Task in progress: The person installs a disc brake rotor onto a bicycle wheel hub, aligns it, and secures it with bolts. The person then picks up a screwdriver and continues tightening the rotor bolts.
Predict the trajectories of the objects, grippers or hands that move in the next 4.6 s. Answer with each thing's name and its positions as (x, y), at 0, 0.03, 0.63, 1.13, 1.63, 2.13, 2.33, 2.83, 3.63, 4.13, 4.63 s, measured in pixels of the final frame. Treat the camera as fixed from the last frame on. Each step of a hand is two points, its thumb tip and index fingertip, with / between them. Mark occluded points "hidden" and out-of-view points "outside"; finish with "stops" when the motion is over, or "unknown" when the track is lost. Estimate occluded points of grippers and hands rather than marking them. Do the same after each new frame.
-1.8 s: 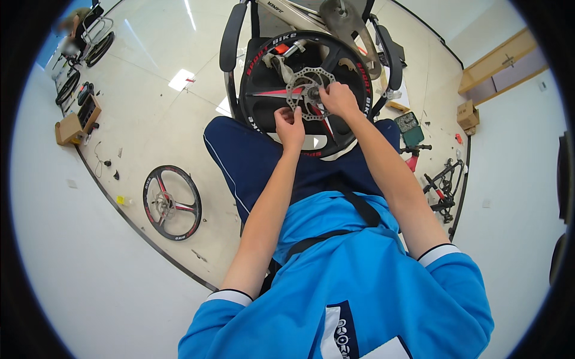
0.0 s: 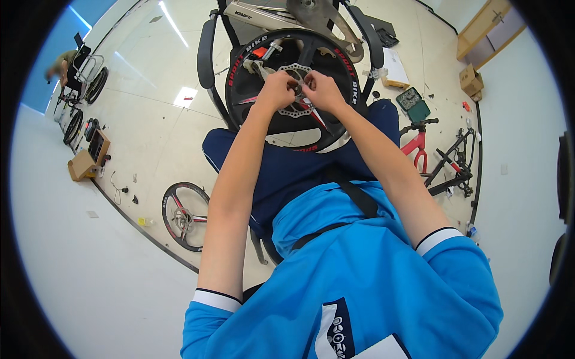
silver disc brake rotor: (296, 91) (295, 90) (293, 89) (292, 89) (299, 71) (293, 87) stops
left hand: (291, 87)/(295, 81) (291, 88)/(296, 82) (320, 129)/(321, 123) (267, 90)/(266, 95) (260, 64)/(271, 75) (271, 87)/(262, 82) (271, 88)/(263, 84) (275, 88)/(265, 84) (274, 83)/(267, 81) (274, 82)/(261, 80) (296, 105)/(281, 89)
right hand: (305, 84)/(306, 81) (306, 82)/(307, 80) (313, 114)/(303, 122) (322, 91)/(318, 96) (327, 74)/(318, 76) (315, 80)/(313, 84) (313, 83)/(313, 86) (317, 83)/(317, 87) (318, 90)/(317, 93) stops

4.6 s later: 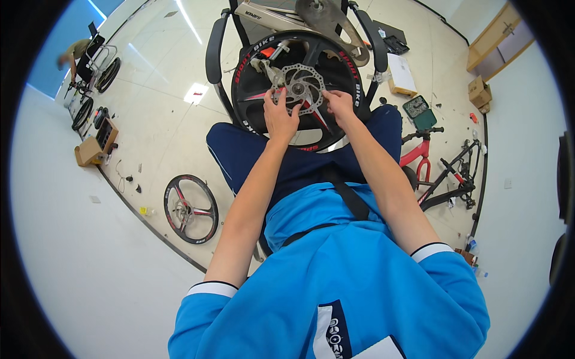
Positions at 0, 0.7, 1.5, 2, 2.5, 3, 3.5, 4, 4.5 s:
left hand: (299, 106)/(285, 90) (295, 104)/(283, 89) (315, 134)/(311, 128) (301, 114)/(301, 118) (301, 110)/(304, 116) unknown
right hand: (322, 91)/(321, 95) (338, 105)/(332, 103) (325, 128)/(323, 127) (323, 99)/(322, 99) (320, 94)/(319, 92) (319, 92)/(319, 90) (312, 95)/(313, 93) stops

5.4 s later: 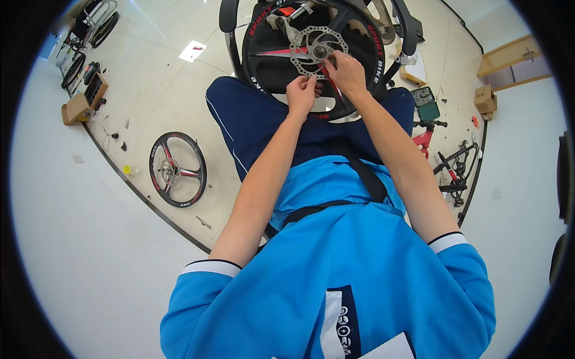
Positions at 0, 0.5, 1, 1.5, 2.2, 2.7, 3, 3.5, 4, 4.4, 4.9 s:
left hand: (315, 76)/(317, 84) (316, 76)/(318, 84) (321, 101)/(319, 100) (314, 105)/(314, 106) (302, 83)/(304, 91) (302, 85)/(304, 92) (302, 89)/(304, 93) (302, 89)/(303, 93) (317, 79)/(314, 77) (323, 69)/(320, 67) (320, 70)/(314, 73)
right hand: (325, 60)/(331, 61) (326, 60)/(329, 59) (326, 65)/(327, 61) (326, 70)/(326, 63) (322, 69)/(323, 64) (324, 72)/(325, 66) stops

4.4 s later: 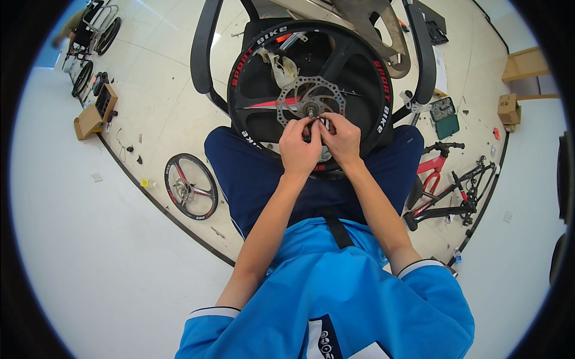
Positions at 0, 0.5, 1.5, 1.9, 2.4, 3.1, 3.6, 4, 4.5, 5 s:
right hand: (319, 121)/(323, 115) (319, 123)/(323, 120) (321, 125)/(322, 120) (340, 137)/(341, 134) (340, 139)/(341, 137) (342, 142)/(343, 140) (357, 187)/(368, 178) (443, 279)/(460, 274) (419, 239)/(433, 236) (366, 162)/(368, 151)

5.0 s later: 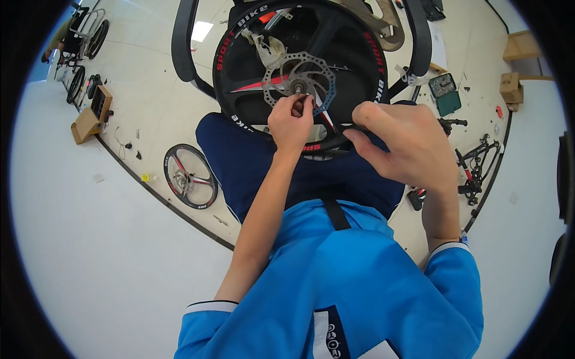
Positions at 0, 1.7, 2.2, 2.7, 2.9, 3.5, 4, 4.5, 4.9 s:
right hand: (357, 134)/(358, 121) (330, 112)/(332, 103) (313, 100)/(309, 94) (331, 99)/(331, 99) (339, 104)/(339, 104) (341, 113)/(340, 112) (343, 114)/(336, 113) (339, 83)/(341, 77) (345, 69)/(346, 66)

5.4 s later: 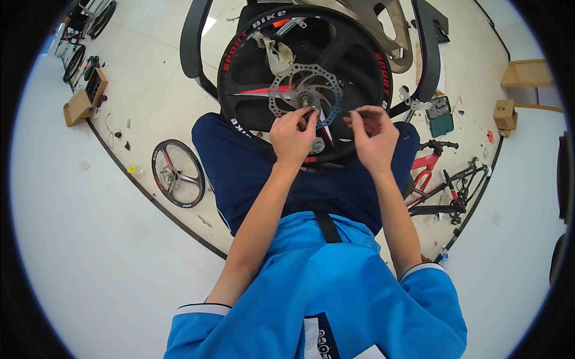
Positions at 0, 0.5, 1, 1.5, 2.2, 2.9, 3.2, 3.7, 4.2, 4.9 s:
black hex key: (349, 113) (322, 114) (319, 124) (313, 126) (313, 122) (320, 117) (317, 115) hidden hidden hidden
left hand: (314, 112)/(309, 109) (313, 114)/(310, 109) (311, 117)/(311, 107) (312, 123)/(312, 108) (313, 118)/(310, 109) (316, 124)/(311, 112) (311, 112)/(310, 104) (275, 101)/(265, 97) (286, 76)/(286, 80) (285, 77)/(283, 79)
right hand: (354, 111)/(356, 109) (322, 120)/(325, 112) (317, 120)/(320, 115) (316, 127)/(311, 118) (313, 124)/(312, 113) (334, 118)/(330, 111) (329, 117)/(326, 111) (334, 93)/(342, 84) (314, 80)/(315, 80) (334, 116)/(333, 115)

